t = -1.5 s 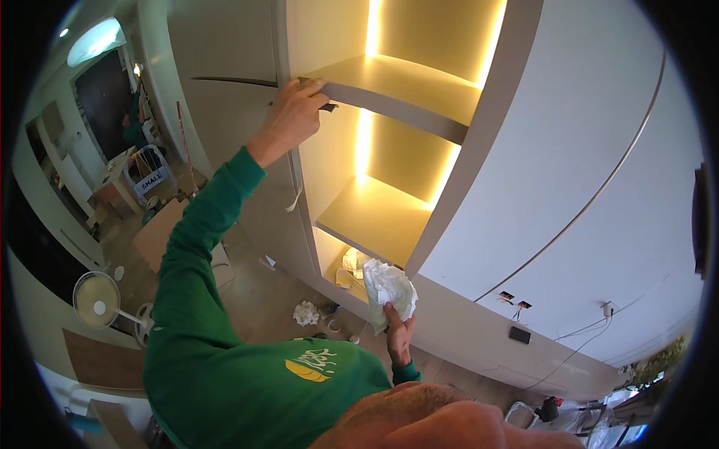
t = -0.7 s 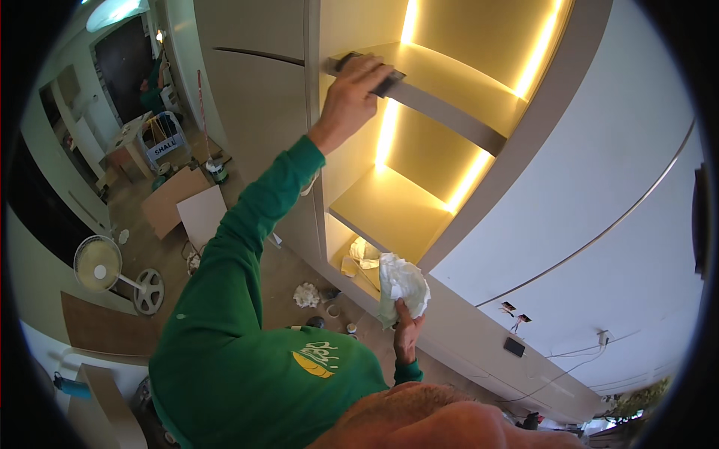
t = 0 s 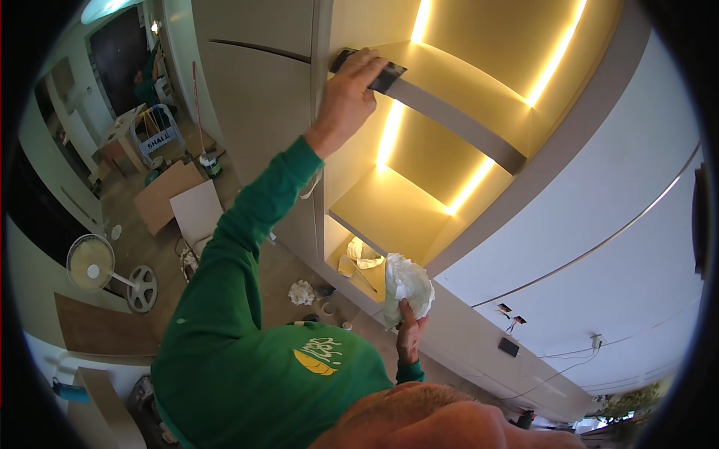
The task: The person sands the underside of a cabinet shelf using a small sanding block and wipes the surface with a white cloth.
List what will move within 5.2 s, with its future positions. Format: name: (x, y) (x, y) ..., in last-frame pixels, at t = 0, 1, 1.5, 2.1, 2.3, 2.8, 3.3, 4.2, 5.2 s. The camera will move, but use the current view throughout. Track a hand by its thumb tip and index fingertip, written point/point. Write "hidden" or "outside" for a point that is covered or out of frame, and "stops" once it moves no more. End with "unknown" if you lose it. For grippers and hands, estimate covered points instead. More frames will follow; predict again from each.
small black sanding block: (376, 72) (350, 66) (323, 263) (264, 207) (261, 204) (261, 202) (263, 195) (324, 191) (398, 101)
crumpled white cloth: (408, 287) (398, 284) (342, 240) (282, 196) (279, 192) (278, 192) (281, 186) (333, 162) (291, 190)
left hand: (361, 86)/(388, 56) (334, 86)/(344, 58) (308, 258)/(314, 256) (258, 203)/(268, 198) (255, 199)/(265, 195) (256, 197)/(265, 194) (257, 189)/(268, 188) (323, 187)/(335, 184) (279, 212)/(300, 187)
right hand: (404, 301)/(406, 291) (396, 298)/(396, 289) (334, 264)/(337, 263) (391, 77)/(402, 100) (420, 91)/(420, 113) (373, 71)/(378, 88) (417, 116)/(434, 94) (323, 192)/(353, 185) (404, 119)/(392, 65)

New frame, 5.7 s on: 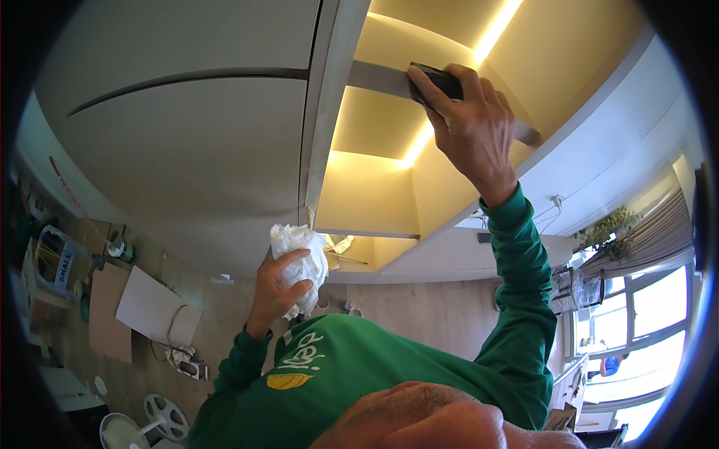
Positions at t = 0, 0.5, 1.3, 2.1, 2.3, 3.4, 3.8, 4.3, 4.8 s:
small black sanding block: (438, 85) (405, 74) (381, 70) (524, 138) (513, 185) (513, 127) (521, 128) (526, 127) (522, 133)
crumpled white cloth: (301, 259) (303, 258) (304, 253) (316, 212) (405, 149) (382, 143) (387, 143) (386, 145) (370, 145)
left hand: (306, 285)/(307, 255) (309, 282)/(311, 255) (310, 278)/(311, 249) (315, 229)/(286, 145) (390, 168)/(411, 80) (375, 147)/(406, 66) (378, 147)/(407, 68) (379, 149)/(408, 67) (366, 148)/(391, 59)
right hand: (429, 102)/(411, 71) (404, 94)/(377, 62) (391, 87)/(363, 60) (511, 152)/(513, 122) (499, 186)/(517, 166) (507, 135)/(520, 120) (512, 134)/(525, 124) (517, 135)/(526, 128) (517, 142)/(531, 128)

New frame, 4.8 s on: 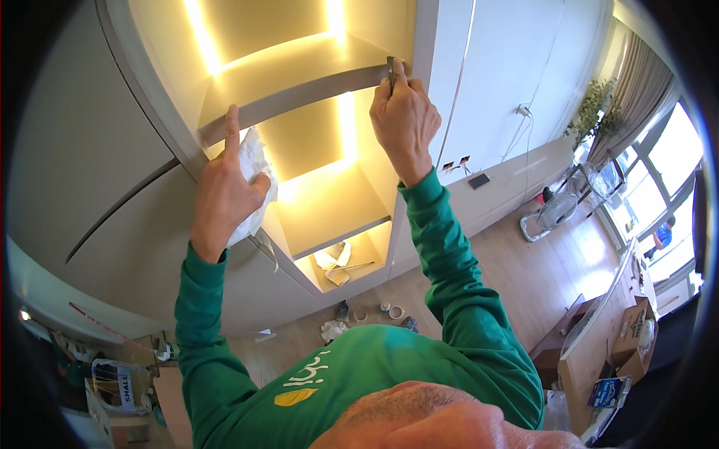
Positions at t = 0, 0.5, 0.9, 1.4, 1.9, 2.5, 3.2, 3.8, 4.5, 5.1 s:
small black sanding block: (391, 73) (417, 99) (444, 205) (432, 224) (425, 205) (425, 222) (418, 251) (398, 275) hidden hidden
crumpled white cloth: (255, 175) (255, 177) (234, 109) (369, 206) (328, 99) (274, 175) (283, 190) (342, 241) (359, 384) (380, 385)
left hand: (256, 178)/(229, 104) (256, 182)/(231, 118) (249, 105)/(248, 80) (373, 236)/(402, 222) (355, 115)/(371, 95) (273, 166)/(206, 147) (272, 144)/(213, 104) (340, 248)/(342, 221) (351, 376)/(350, 377) (371, 382)/(370, 383)
right hand: (389, 85)/(399, 62) (413, 106)/(415, 80) (440, 209)/(436, 208) (432, 227)/(430, 234) (426, 203)/(418, 208) (422, 220)/(416, 226) (411, 245)/(405, 249) (385, 279)/(392, 276) (338, 258)/(340, 251) (338, 240)/(341, 237)

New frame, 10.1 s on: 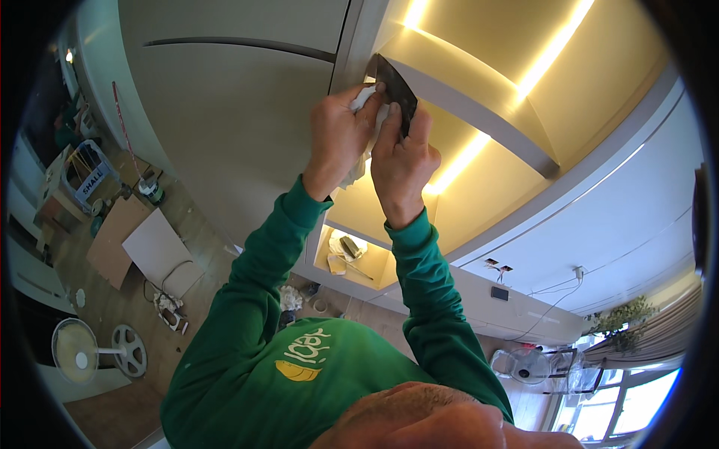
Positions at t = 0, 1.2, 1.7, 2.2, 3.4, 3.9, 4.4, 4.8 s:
crumpled white cloth: (367, 120) (398, 146) (352, 141) (440, 21) (455, 328) (492, 133) (497, 169) (296, 279)
dark flat metal scraper: (395, 92) (520, 207) (507, 173) (506, 167) (448, 266) (458, 269) (425, 284) (379, 322)
left hand: (379, 90)/(378, 89) (462, 164)/(506, 123) (416, 141)/(420, 75) outside (451, 263)/(479, 293) (484, 154)/(514, 150) (498, 177)/(527, 170) (297, 265)/(293, 265)
right hand: (393, 110)/(405, 100) (525, 219)/(527, 220) (510, 183)/(515, 185) (506, 180)/(516, 180) (452, 271)/(455, 270) (464, 275)/(464, 277) (442, 287)/(439, 281) (392, 323)/(391, 325)

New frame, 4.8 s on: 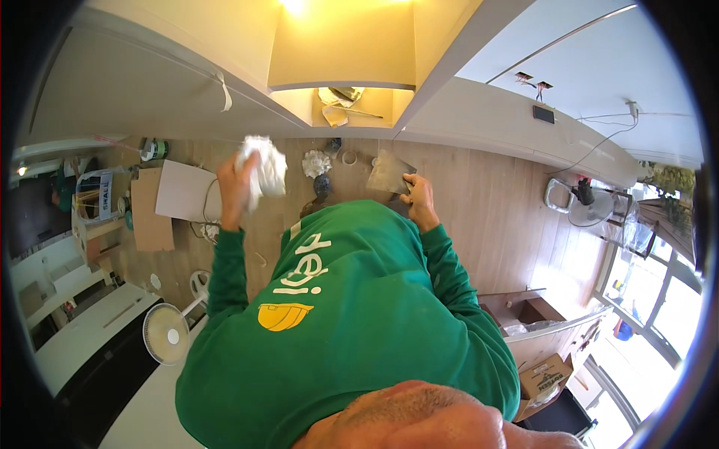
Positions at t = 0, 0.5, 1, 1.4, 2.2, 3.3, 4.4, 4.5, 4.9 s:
small black sanding block: (345, 93) (352, 104) (360, 114) (366, 123) (375, 113) hidden hidden hidden hidden
crumpled white cloth: (262, 168) (268, 206) (264, 233) (298, 191) (279, 164) (256, 180) stops
dark flat metal scraper: (390, 173) (360, 107) hidden hidden hidden hidden hidden hidden hidden
left hand: (255, 155)/(255, 155) (266, 196)/(263, 201) (263, 217)/(261, 221) (297, 169)/(297, 178) (298, 131)/(298, 127) (250, 149)/(251, 151) (247, 151)/(249, 144) (249, 149)/(252, 141) (253, 148)/(257, 142)
right hand: (406, 170)/(404, 174) (365, 102)/(369, 106) (347, 94)/(354, 88) (369, 132)/(362, 128) (372, 133)/(371, 120) unknown

